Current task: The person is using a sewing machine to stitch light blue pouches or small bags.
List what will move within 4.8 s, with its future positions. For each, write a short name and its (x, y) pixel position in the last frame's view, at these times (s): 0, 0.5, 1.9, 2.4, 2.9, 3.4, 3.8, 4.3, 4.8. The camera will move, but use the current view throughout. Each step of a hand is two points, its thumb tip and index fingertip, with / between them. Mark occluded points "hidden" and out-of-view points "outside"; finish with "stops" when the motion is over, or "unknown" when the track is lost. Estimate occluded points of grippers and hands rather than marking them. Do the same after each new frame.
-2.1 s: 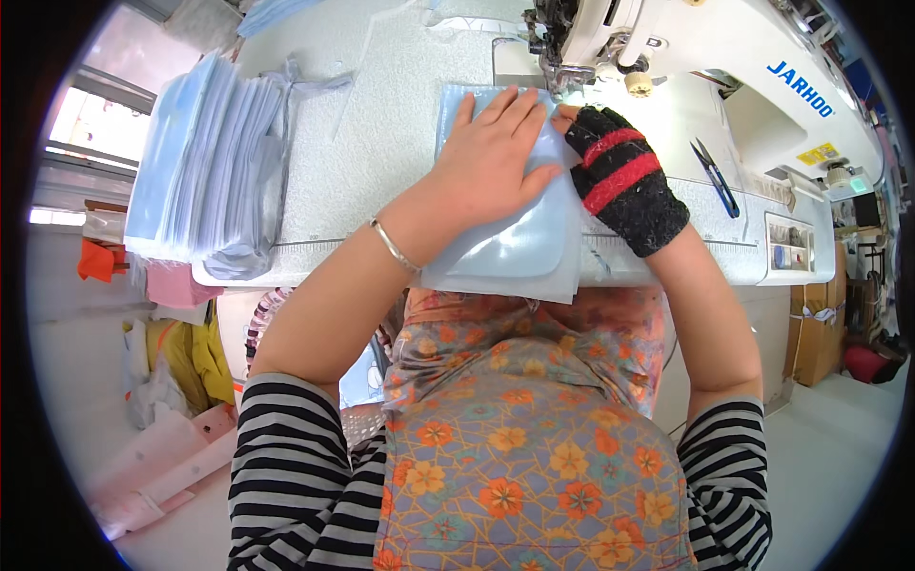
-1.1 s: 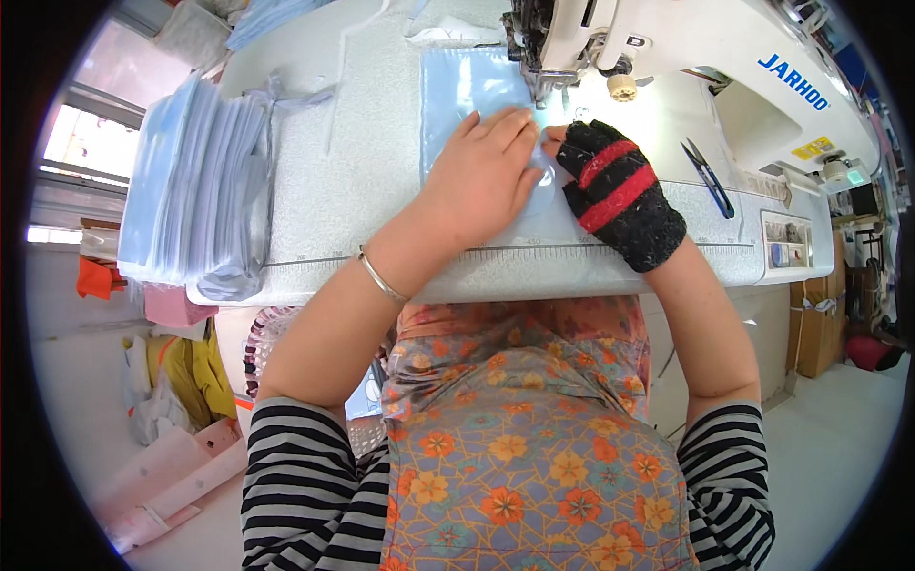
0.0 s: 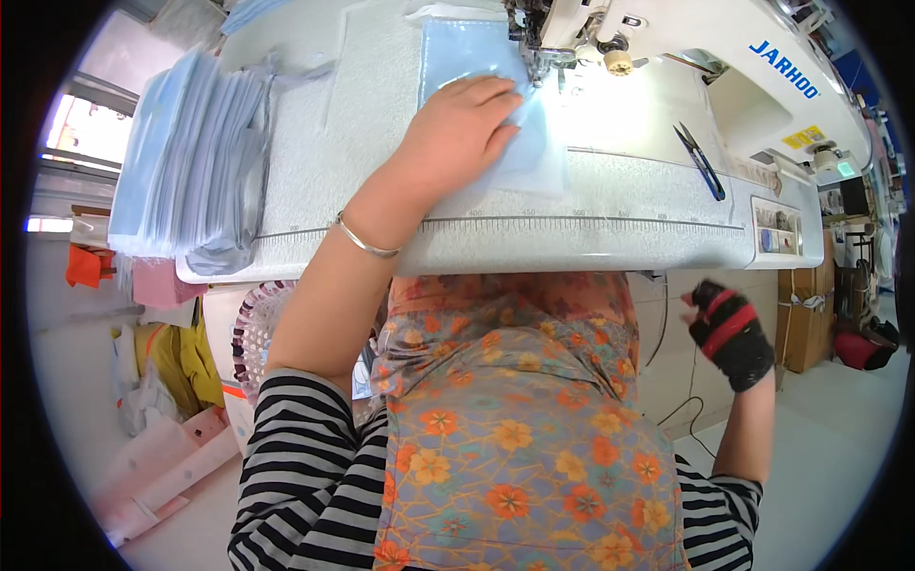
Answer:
light blue pouch with round spot: (483, 97) (478, 93) (437, 85) (441, 86) (439, 72) (441, 48) (436, 47) (264, 179) (266, 357)
left hand: (504, 122)/(515, 96) (499, 150)/(521, 127) (512, 160)/(519, 120) (524, 161)/(525, 127) (521, 138)/(528, 110) (481, 91)/(485, 67) (451, 82)/(456, 68) (296, 273)/(298, 248) (285, 390)/(276, 365)
right hand: (686, 306)/(685, 295) (567, 176)/(535, 142) (553, 140)/(540, 111) (554, 142)/(539, 117) (562, 135)/(544, 111) (560, 134)/(546, 114) (565, 132)/(547, 115) (571, 129)/(556, 115) (609, 99)/(593, 86)

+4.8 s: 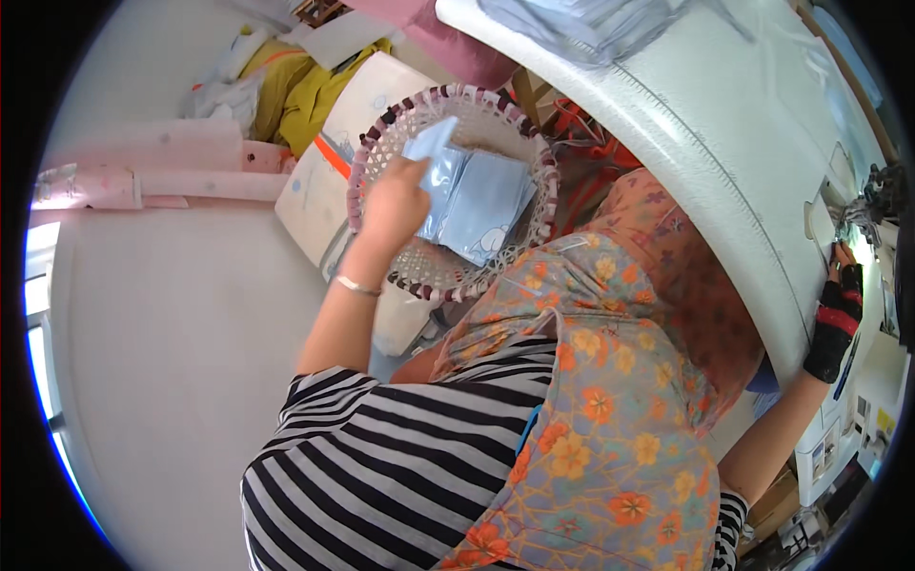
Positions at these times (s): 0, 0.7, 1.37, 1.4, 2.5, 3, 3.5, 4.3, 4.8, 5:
light blue pouch with round spot: (429, 148) (433, 184) (433, 184) (433, 184) (433, 184) (433, 184) (433, 184) hidden hidden hidden
light blue pouch with round spot: outside outside outside outside outside outside outside (747, 222) (742, 218) (739, 220)
bunch of translucent plastic trimmings: (887, 159) (887, 159) (848, 67) (850, 70) hidden hidden hidden hidden hidden hidden
left hand: (420, 192)/(433, 164) (703, 159)/(731, 98) unknown
right hand: (835, 265)/(836, 246) (846, 291)/(855, 280) (875, 276)/(881, 276) (873, 276)/(880, 275) (821, 347)/(836, 328) (822, 350)/(833, 334) (825, 348)/(835, 330) (792, 293)/(807, 268) (791, 258)/(794, 245) (790, 262)/(792, 245)

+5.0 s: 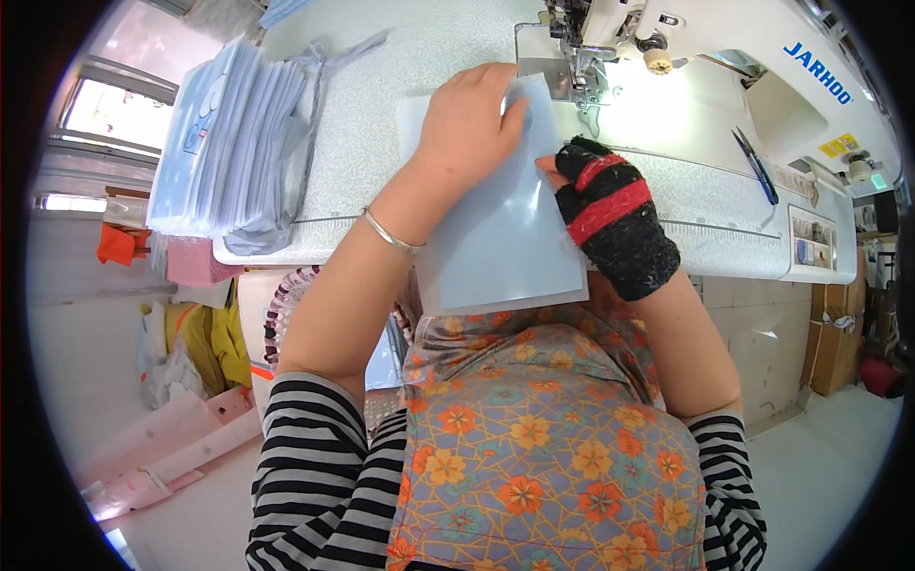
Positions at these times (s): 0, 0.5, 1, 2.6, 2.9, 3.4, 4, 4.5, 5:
light blue pouch with round spot: (497, 197) (499, 202) (511, 180) (511, 67) (508, 44) (503, 40) (480, 57) (485, 138) (485, 117)
left hand: (516, 107)/(512, 78) (533, 156)/(533, 120) (574, 146)/(581, 104) (546, 143)/(566, 122) (533, 104)/(564, 89) (537, 106)/(560, 89) (541, 115)/(540, 99) (559, 145)/(566, 114) (557, 148)/(566, 127)
right hand: (558, 180)/(544, 167) (558, 180)/(551, 168) (610, 122)/(596, 92) (609, 157)/(585, 127) (604, 145)/(581, 112) (600, 144)/(579, 112) (608, 135)/(588, 109) (609, 154)/(584, 126) (612, 157)/(580, 118)

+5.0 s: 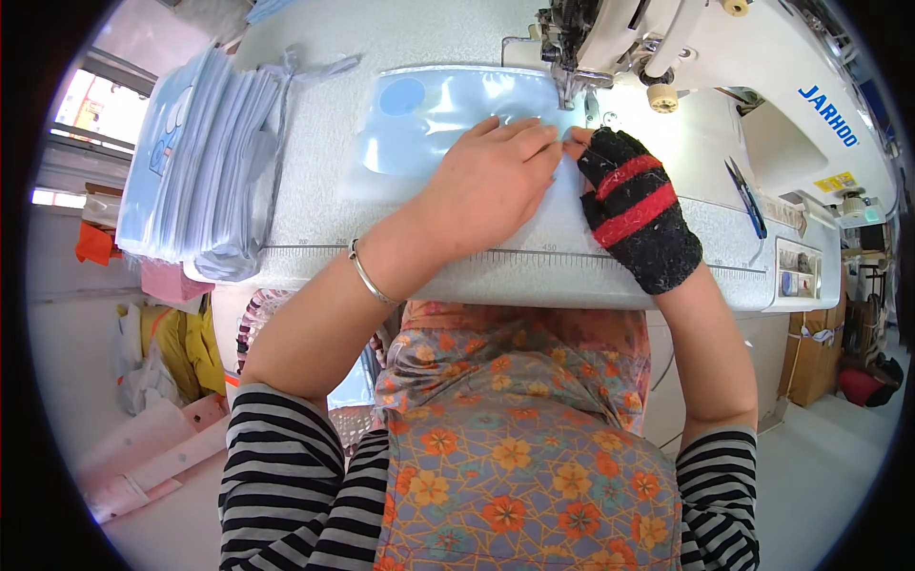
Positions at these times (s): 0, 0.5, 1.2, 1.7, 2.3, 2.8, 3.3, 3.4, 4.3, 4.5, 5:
light blue pouch with round spot: (465, 136) (462, 84) (458, 74) (464, 153) (509, 198) (507, 164) (504, 98) (502, 89) (495, 67) (483, 71) (462, 104)
left hand: (540, 177)/(551, 153) (528, 131)/(552, 115) (527, 122)/(554, 105) (524, 147)/(553, 112) (549, 183)/(550, 120) (553, 193)/(554, 130) (534, 147)/(557, 128) (531, 141)/(554, 125) (522, 127)/(549, 107) (522, 136)/(545, 109) (547, 169)/(551, 127)
right hand: (597, 186)/(566, 144) (596, 172)/(570, 134) (593, 161)/(572, 129) (589, 164)/(567, 138) (581, 179)/(571, 133) (597, 178)/(569, 144) (586, 182)/(569, 146) (580, 179)/(569, 143) (564, 185)/(563, 133) (568, 179)/(567, 130) (595, 161)/(574, 134)

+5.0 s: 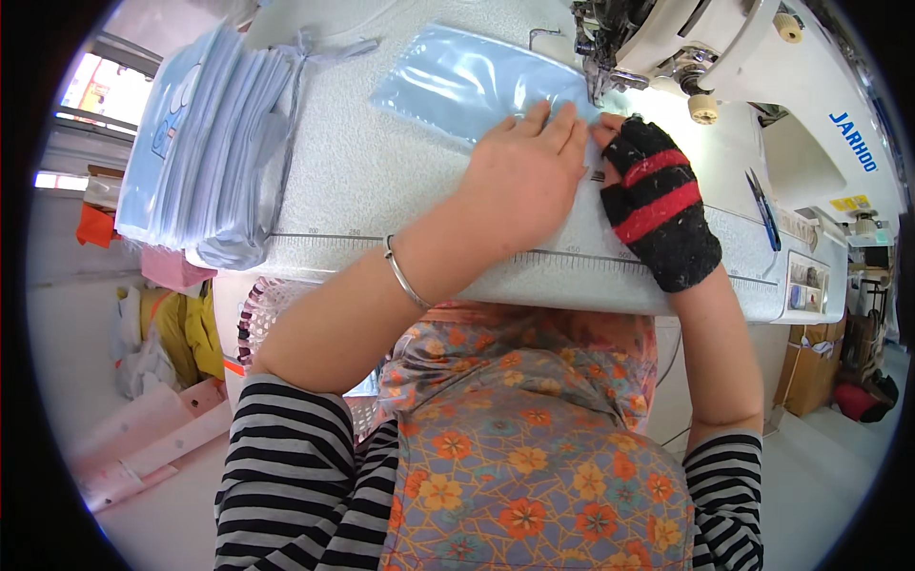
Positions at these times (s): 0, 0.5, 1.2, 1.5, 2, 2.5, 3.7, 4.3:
light blue pouch with round spot: (486, 94) (490, 114) (493, 69) (490, 53) (460, 52) (286, 363) (264, 390) hidden
light blue pouch with cartoon print: (160, 128) (160, 128) (160, 128) (160, 128) (160, 128) hidden (178, 84) (507, 219)
left hand: (570, 167)/(577, 124) (582, 202)/(586, 157) (562, 141)/(578, 116) (565, 111)/(578, 91) (474, 107)/(474, 90) (307, 376)/(300, 354) (154, 136)/(160, 118) (543, 246)/(555, 229)
right hand: (620, 162)/(600, 133) (625, 167)/(603, 135) (620, 165)/(600, 133) (624, 150)/(611, 135) (634, 158)/(621, 136) (660, 132)/(658, 109) (638, 148)/(622, 130) (605, 255)/(576, 224)

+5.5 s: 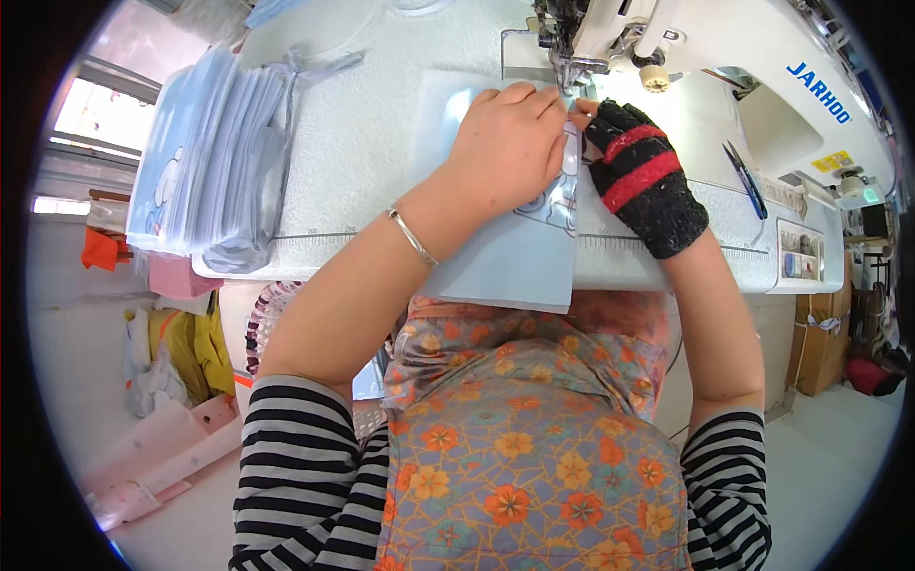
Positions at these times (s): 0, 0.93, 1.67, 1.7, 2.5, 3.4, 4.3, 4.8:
light blue pouch with cartoon print: (497, 193) (497, 136) (488, 48) (486, 48) (482, 33) (457, 133) (457, 112) (457, 77)
left hand: (556, 138)/(558, 113) (549, 188)/(557, 151) (525, 110)/(546, 100) (524, 111)/(546, 100) (519, 112)/(545, 94) (542, 135)/(552, 96) (537, 163)/(551, 142) (527, 120)/(553, 99)
right hand: (603, 152)/(572, 118) (597, 182)/(570, 151) (589, 160)/(563, 121) (589, 159)/(564, 121) (586, 160)/(566, 125) (590, 162)/(570, 134) (592, 167)/(566, 134) (589, 157)/(568, 120)

